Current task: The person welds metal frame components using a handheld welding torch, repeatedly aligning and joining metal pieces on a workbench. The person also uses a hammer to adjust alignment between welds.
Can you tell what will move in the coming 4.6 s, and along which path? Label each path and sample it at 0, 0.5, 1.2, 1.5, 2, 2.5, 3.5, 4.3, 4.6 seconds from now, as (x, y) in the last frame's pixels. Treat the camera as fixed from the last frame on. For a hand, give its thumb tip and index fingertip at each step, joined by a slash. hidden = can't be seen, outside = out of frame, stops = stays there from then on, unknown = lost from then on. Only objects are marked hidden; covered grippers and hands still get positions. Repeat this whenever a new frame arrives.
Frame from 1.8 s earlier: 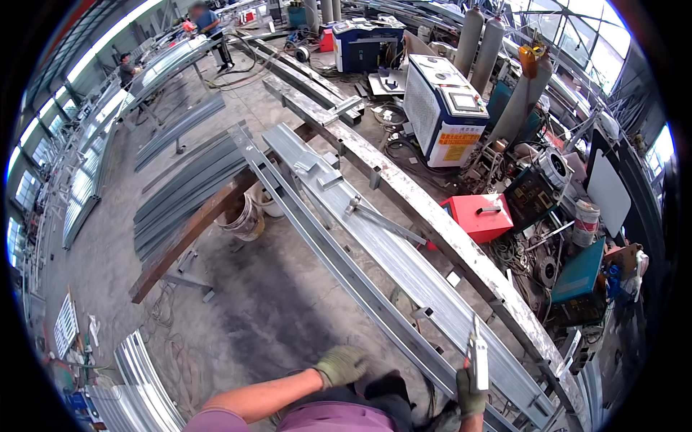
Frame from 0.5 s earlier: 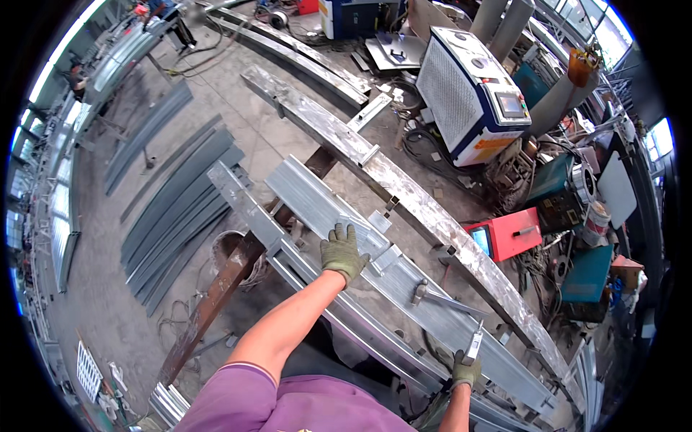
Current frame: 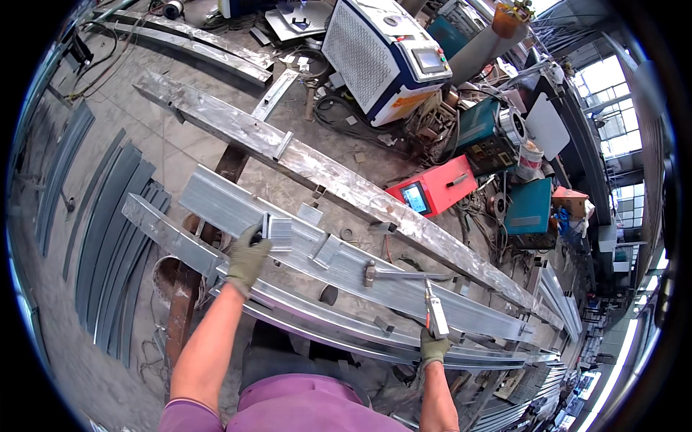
handheld welding torch: (437, 314) (441, 307) (444, 305) (442, 306) (440, 306) (423, 323) stops
short metal end piece: (265, 226) (186, 275) (216, 278) stops
left hand: (269, 241)/(263, 227) (192, 276)/(192, 282) (235, 283)/(220, 267) (232, 283)/(222, 275) (228, 281)/(218, 271) (229, 282)/(216, 271) (228, 280)/(216, 273) (236, 280)/(218, 267) (234, 281)/(215, 273)
right hand: (425, 329)/(433, 326) (428, 321)/(436, 321) (431, 321)/(441, 320) (431, 322)/(441, 319) (426, 323)/(438, 321) (356, 332)/(367, 313) (314, 315)/(312, 303) (290, 302)/(288, 287) (285, 306)/(290, 292)

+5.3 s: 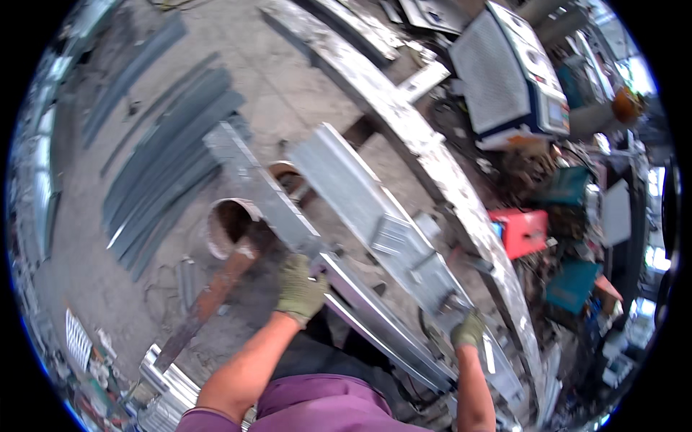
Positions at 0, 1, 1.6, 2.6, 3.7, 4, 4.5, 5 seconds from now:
metal-handled hammer: (458, 311) (423, 277) (349, 265) (339, 267) (357, 258) (382, 310) stops
short metal end piece: (316, 262) (323, 252) (326, 252) (317, 253) (323, 254) (322, 254) (319, 254) (315, 254)
left hand: (319, 277)/(309, 259) (319, 268)/(305, 254) (328, 266)/(306, 244) (338, 275)/(304, 255) (340, 274)/(307, 253) (337, 276)/(305, 254) (335, 276)/(301, 252) (338, 276)/(293, 253)
right hand: (463, 324)/(472, 307) (418, 294)/(423, 271) (349, 276)/(345, 250) (341, 280)/(337, 251) (359, 270)/(362, 266) (378, 312)/(383, 302) (376, 316)/(380, 303) (377, 321)/(383, 304)

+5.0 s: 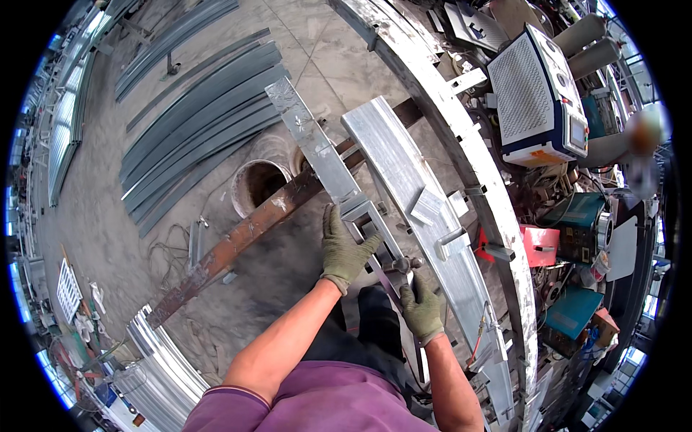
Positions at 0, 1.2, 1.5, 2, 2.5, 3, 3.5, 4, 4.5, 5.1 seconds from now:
metal-handled hammer: (410, 280) (424, 286) (423, 288) (420, 289) (410, 292) (387, 228) (370, 201) (370, 198) (385, 191) (442, 271)
short metal end piece: (357, 211) (365, 209) (364, 208) (361, 209) (360, 210) (365, 210) (370, 211) stops
left hand: (374, 237)/(335, 206) (375, 234)/(348, 204) (375, 232)/(349, 202) (370, 235)/(344, 203) (369, 236)/(343, 204) (374, 237)/(347, 204) (381, 234)/(346, 208) (382, 231)/(352, 208) (380, 232)/(346, 209) (390, 257)/(350, 236)
right hand: (404, 289)/(412, 274) (418, 295)/(427, 285) (415, 297)/(422, 294) (413, 295)/(418, 295) (408, 298)/(418, 283) (387, 243)/(391, 220) (372, 209)/(379, 200) (371, 200)/(380, 193) (388, 206)/(395, 196) (437, 275)/(439, 283)

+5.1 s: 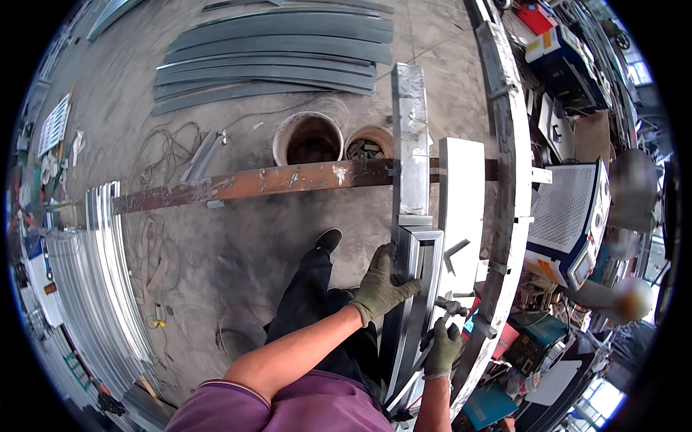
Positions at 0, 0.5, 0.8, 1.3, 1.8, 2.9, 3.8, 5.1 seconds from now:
metal-handled hammer: (447, 320) (438, 323) (431, 323) (427, 323) (428, 323) (431, 328) (428, 327) (442, 324)
short metal end piece: (425, 234) (426, 237) (423, 238) (414, 232) (410, 230) (417, 244) (415, 238) (397, 211)
left hand: (416, 285)/(389, 245) (426, 268)/(407, 217) (421, 258)/(414, 227) (413, 262)/(408, 220) (407, 256)/(407, 220) (415, 275)/(387, 227) (411, 255)/(413, 229) (389, 225)/(394, 204)
right hand: (441, 321)/(438, 329) (427, 324)/(432, 327) (417, 324)/(428, 322) (413, 322)/(425, 319) (413, 321)/(424, 319) (417, 329)/(432, 320) (415, 323)/(426, 321) (434, 324)/(443, 322)

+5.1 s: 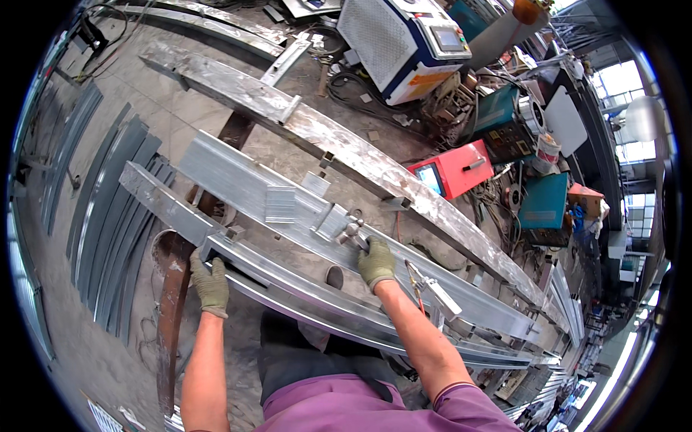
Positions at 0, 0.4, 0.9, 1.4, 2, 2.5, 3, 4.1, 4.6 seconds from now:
handheld welding torch: (441, 295) (441, 295) (437, 291) (423, 318) (264, 308) (250, 301) (247, 301) (249, 305) (249, 307)
short metal end piece: (209, 247) (207, 249) (205, 249) (221, 243) (222, 244) (222, 245) (221, 246) stops
left hand: (215, 261)/(203, 247) (219, 262)/(203, 247) (226, 262)/(202, 251) (239, 255)/(215, 244) (242, 258)/(219, 244) stops
right hand: (361, 251)/(369, 239) (457, 300)/(469, 289) (427, 310)/(429, 304) (409, 337)/(416, 324) (260, 330)/(266, 316) (249, 325)/(252, 307) (244, 326)/(249, 313) (245, 331)/(252, 313) (246, 332)/(250, 313)

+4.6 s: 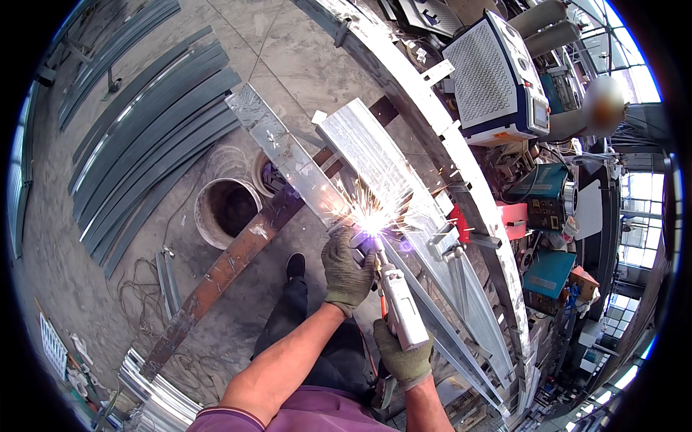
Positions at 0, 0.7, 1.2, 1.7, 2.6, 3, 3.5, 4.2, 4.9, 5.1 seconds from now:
handheld welding torch: (401, 306) (400, 308) (416, 318) (466, 316) (501, 219) (474, 230) (467, 269) (451, 338) (459, 335) (472, 319)
left hand: (371, 253)/(351, 230) (371, 255)/(351, 228) (371, 255)/(347, 227) (371, 254)/(334, 232) (375, 252)/(333, 240) (392, 255)/(340, 248) (370, 261)/(325, 231) (352, 233)/(350, 211) (352, 247)/(333, 235) (365, 256)/(314, 240)
right hand: (376, 329)/(385, 310) (377, 331)/(386, 314) (394, 339)/(403, 323) (448, 339)/(453, 332) (490, 256)/(490, 245) (467, 267)/(467, 257) (455, 300)/(457, 292) (438, 347)/(449, 337) (438, 346)/(441, 343) (454, 336)/(457, 333)

